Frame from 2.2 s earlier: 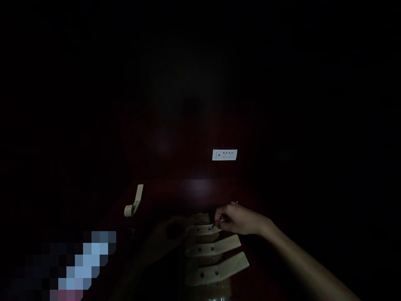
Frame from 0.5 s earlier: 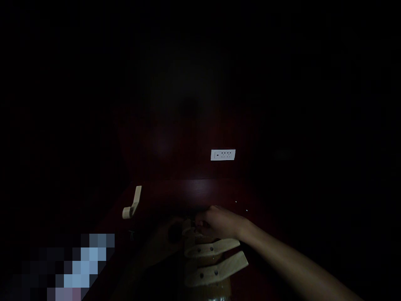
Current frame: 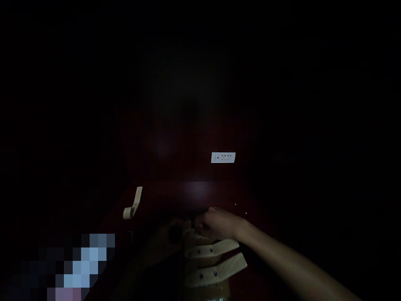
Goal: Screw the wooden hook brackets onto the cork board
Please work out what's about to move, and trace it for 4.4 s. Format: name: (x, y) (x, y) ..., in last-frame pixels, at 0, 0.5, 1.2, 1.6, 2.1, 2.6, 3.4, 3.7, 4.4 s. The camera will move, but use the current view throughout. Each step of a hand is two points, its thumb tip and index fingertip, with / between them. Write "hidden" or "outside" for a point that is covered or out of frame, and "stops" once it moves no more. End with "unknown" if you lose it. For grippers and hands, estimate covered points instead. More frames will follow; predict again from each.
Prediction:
left hand: (186, 237)/(188, 225) (187, 235)/(188, 223) (189, 238)/(192, 223) (191, 238)/(194, 225) (191, 238)/(193, 225) (192, 237)/(193, 225) (192, 237)/(195, 223) stops

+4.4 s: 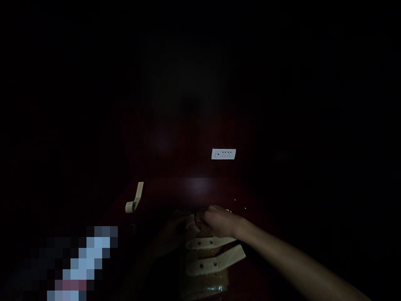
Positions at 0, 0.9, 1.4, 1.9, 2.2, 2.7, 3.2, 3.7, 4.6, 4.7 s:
yellow and black screwdriver: (227, 211) (227, 211) (227, 211) (227, 211) (227, 211) (227, 211) (227, 211) (222, 210) (213, 210) (208, 211)
right hand: (202, 225)/(201, 227) (201, 225)/(200, 228) (201, 225)/(199, 229) (200, 225)/(198, 228) (200, 225)/(198, 228) (201, 228)/(197, 225) (205, 228)/(200, 224) (229, 211)/(224, 207) (215, 205)/(214, 203) (211, 207)/(211, 205)

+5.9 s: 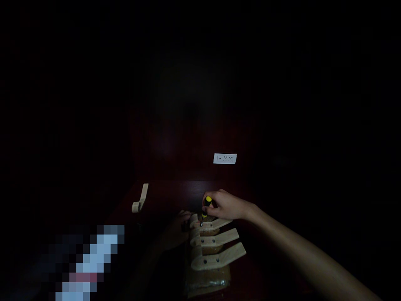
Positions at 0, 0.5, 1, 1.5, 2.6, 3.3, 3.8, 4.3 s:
yellow and black screwdriver: (206, 208) (208, 207) (208, 209) (210, 210) (214, 214) stops
left hand: (195, 230)/(199, 223) (195, 229)/(198, 225) (197, 230)/(198, 228) (195, 229)/(198, 221) (202, 228)/(200, 221) stops

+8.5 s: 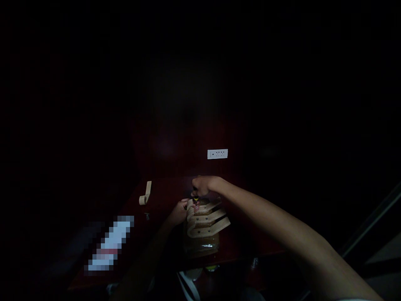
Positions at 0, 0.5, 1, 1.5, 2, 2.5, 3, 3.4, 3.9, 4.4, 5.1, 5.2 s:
right hand: (193, 197)/(197, 193) (197, 198)/(197, 195) (194, 196)/(195, 192) (193, 196)/(192, 193) (194, 199)/(189, 195) (193, 197)/(197, 194) (198, 197)/(195, 195) (197, 199)/(197, 196) stops

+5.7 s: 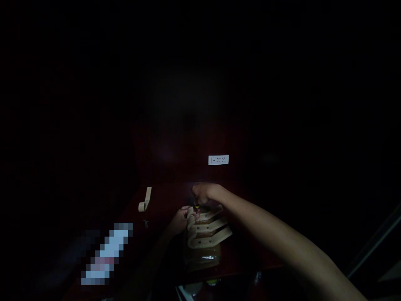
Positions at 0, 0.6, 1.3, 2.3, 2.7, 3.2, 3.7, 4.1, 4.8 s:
right hand: (199, 206)/(199, 202) (199, 205)/(194, 202) (188, 203)/(191, 196) (197, 206)/(197, 200) (199, 206)/(196, 204) (196, 208)/(198, 203) (197, 204)/(195, 203) (196, 208)/(198, 205) (194, 206)/(199, 206)

